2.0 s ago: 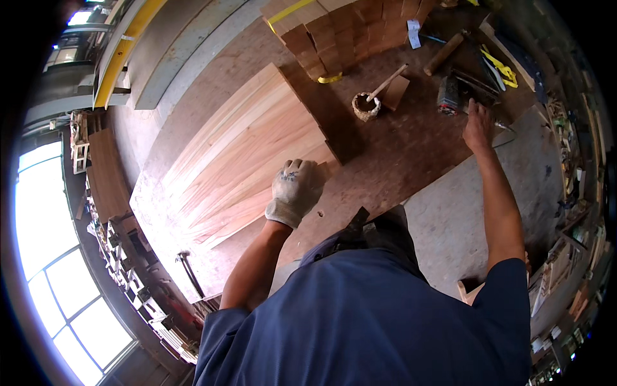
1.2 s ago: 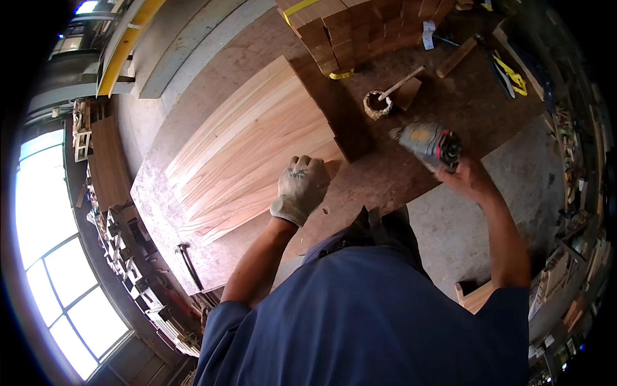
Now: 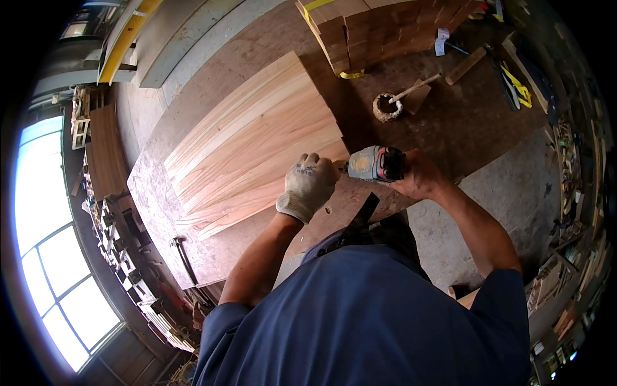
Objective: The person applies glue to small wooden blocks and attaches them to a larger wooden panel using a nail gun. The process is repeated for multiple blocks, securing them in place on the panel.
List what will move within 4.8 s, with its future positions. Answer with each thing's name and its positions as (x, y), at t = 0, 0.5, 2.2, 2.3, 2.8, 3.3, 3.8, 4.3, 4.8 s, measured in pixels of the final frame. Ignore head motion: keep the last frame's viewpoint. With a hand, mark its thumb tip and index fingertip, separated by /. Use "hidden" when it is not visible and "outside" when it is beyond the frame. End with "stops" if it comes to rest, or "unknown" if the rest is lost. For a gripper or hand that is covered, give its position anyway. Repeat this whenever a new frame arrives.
grey pneumatic nail gun: (380, 165) (379, 165) (278, 155) (277, 156) (267, 171) (261, 178) (242, 165) (418, 168) (463, 126)
long wooden slat: (249, 187) (248, 188) (247, 194) (247, 194) (244, 196) (247, 192) (242, 196) (244, 201) (246, 201)
small wooden block: (337, 168) (338, 168) (333, 166) (332, 166) (329, 169) (335, 165) (323, 168) hidden hidden
left hand: (334, 173)/(326, 172) (334, 172)/(326, 172) (349, 145)/(352, 137) (349, 146)/(351, 139) (345, 153)/(348, 144) (355, 154)/(355, 142) (347, 165)/(343, 155) (312, 176)/(316, 166) (311, 169)/(311, 167)
right hand: (386, 182)/(382, 170) (384, 183)/(381, 167) (292, 169)/(303, 142) (290, 169)/(302, 142) (278, 171)/(287, 147) (273, 168)/(281, 160) (256, 174)/(266, 149) (426, 187)/(440, 171) (463, 145)/(469, 126)

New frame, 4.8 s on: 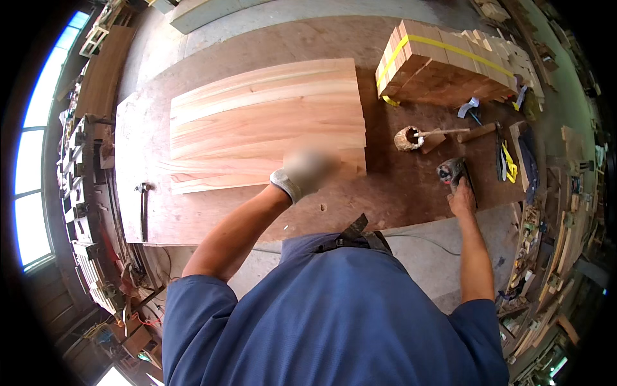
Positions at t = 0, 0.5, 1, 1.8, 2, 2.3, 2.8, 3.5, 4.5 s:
grey pneumatic nail gun: (456, 178) (453, 187) (453, 187) (452, 181) (451, 178) (447, 181) (339, 118) (313, 136) (303, 141)
long wooden slat: (253, 169) (249, 167) (245, 170) (239, 166) (240, 168) (224, 172) (225, 168) (235, 166) (235, 165)
small wooden block: hidden hidden hidden hidden hidden (279, 176) (264, 179) (287, 174) (288, 176)
left hand: (328, 164)/(328, 162) (326, 175)/(330, 164) (327, 168)/(336, 152) (326, 172)/(328, 156) (344, 170)/(345, 154) (354, 175)/(352, 161) (360, 175)/(359, 159) (373, 162)/(372, 151) (374, 162)/(373, 156)
right hand: (451, 193)/(461, 180) (350, 176)/(351, 161) (329, 163)/(330, 161) (440, 193)/(457, 178) (443, 191)/(455, 176) (446, 193)/(455, 189) (347, 140)/(354, 124) (323, 145)/(331, 128) (317, 146)/(329, 129)

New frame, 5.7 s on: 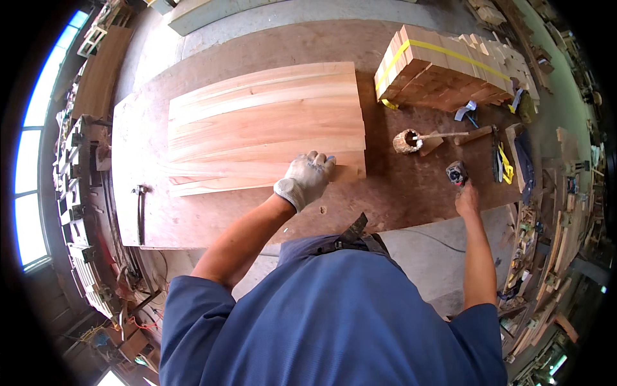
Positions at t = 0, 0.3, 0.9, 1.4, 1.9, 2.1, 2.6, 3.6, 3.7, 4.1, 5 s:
long wooden slat: (249, 173) (229, 168) (229, 148) (240, 143) (268, 157) stops
small wooden block: (336, 173) (332, 167) (320, 103) (120, 129) (174, 149) stops
small wooden block: (431, 145) (431, 145) (431, 145) (431, 145) (431, 145) (431, 145) (431, 161) (382, 156) (383, 154) (385, 151) (385, 147)
long wooden glue brush: (441, 135) (441, 135) (441, 135) (441, 135) (441, 135) (441, 135) (441, 135) (441, 135) (443, 137) (439, 143) (451, 153)
left hand: (324, 179)/(330, 161) (325, 176)/(330, 159) (246, 152)/(235, 146) (191, 113)/(192, 117) (226, 153)/(224, 160) (232, 158)/(236, 167) (344, 163)/(347, 155) (372, 144)/(380, 152) (370, 142)/(380, 149) (374, 145)/(381, 149) (373, 137)/(383, 141)
right hand: (458, 193)/(465, 182) (444, 197)/(453, 181) (391, 193)/(394, 180) (336, 192)/(343, 156) (358, 177)/(365, 170) (409, 164)/(423, 153) (422, 170)/(441, 148) (428, 141)/(434, 140) (427, 136)/(429, 136) (425, 140)/(424, 142) (450, 150)/(444, 151)

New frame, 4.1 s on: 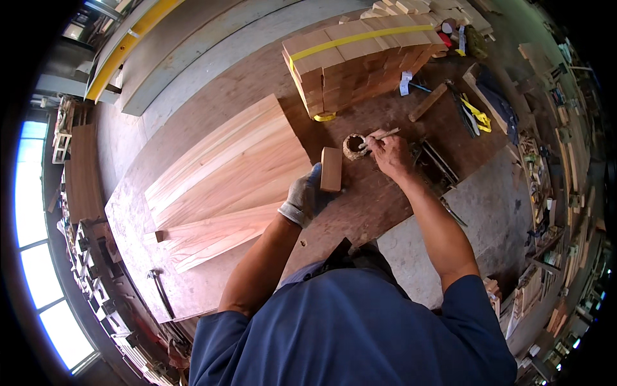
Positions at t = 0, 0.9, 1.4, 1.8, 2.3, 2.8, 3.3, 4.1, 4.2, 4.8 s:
long wooden glue brush: (380, 137) (397, 141) (400, 145) (393, 150) (393, 150) (387, 173) (384, 178) (380, 196) (389, 170) (391, 137)
left hand: (319, 167)/(331, 166) (317, 158)/(330, 156) (320, 157)/(333, 155) (329, 157)/(341, 155) (327, 159)/(340, 158) (320, 155)/(335, 154) (318, 155)/(334, 155) (308, 155)/(326, 152) stops
right hand: (370, 136)/(370, 138) (400, 134)/(396, 137) (414, 139)/(405, 142) (407, 142)/(399, 145) (404, 147)/(397, 146) (397, 168)/(388, 167) (393, 174)/(385, 174) (386, 194)/(382, 190) (398, 171)/(393, 169) (386, 132)/(384, 138)

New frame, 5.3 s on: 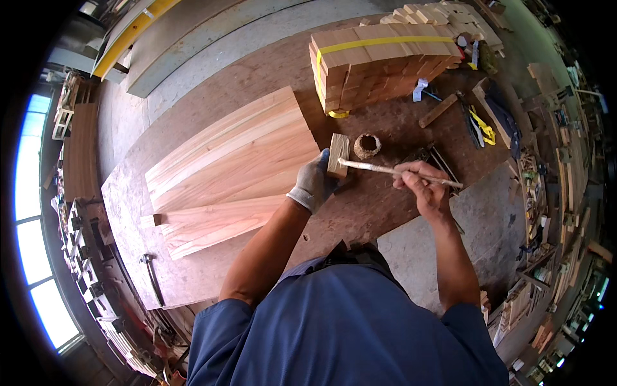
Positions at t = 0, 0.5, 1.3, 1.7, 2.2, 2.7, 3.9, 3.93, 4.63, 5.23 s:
grey pneumatic nail gun: (432, 162) (432, 162) (432, 162) (432, 162) (432, 162) (441, 169) (383, 185) (382, 184) (377, 187) (252, 229)
small wooden block: (338, 155) (338, 154) (335, 159) (309, 179) (313, 199) (317, 196) stops
long wooden glue brush: (401, 173) (409, 161) (417, 140) (392, 128) stops
left hand: (323, 149)/(339, 149) (323, 148)/(340, 148) (318, 152)/(337, 151) (302, 196)/(300, 175) (302, 208)/(307, 189) (309, 204)/(309, 189) (309, 205)/(309, 193) (309, 205)/(308, 193) (309, 204)/(309, 193) (310, 201)/(310, 186)
right hand: (410, 172)/(400, 169) (417, 161)/(407, 157) (423, 136)/(415, 136) (380, 136)/(381, 134) (409, 176)/(412, 171) (419, 186)/(429, 164) (362, 211)/(360, 200) (362, 211)/(360, 200) (362, 212)/(359, 198) (359, 191)/(356, 171)

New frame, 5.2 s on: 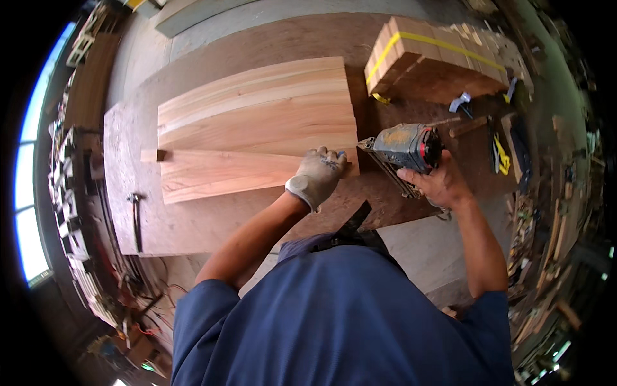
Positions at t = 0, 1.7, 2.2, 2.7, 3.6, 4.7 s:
grey pneumatic nail gun: (405, 152) (272, 146) (295, 130) (443, 181) stops
small wooden block: (347, 168) (341, 163) hidden hidden (337, 170) (323, 168)
left hand: (336, 173)/(340, 158) (368, 150)/(363, 145) (347, 164)/(347, 160) (325, 168)/(330, 161) (325, 166)/(319, 160) (314, 173)/(311, 165)
right hand: (401, 173)/(401, 154) (309, 142)/(323, 133) (323, 148)/(335, 126) (441, 195)/(449, 183) (342, 182)/(347, 157) (319, 180)/(323, 160)

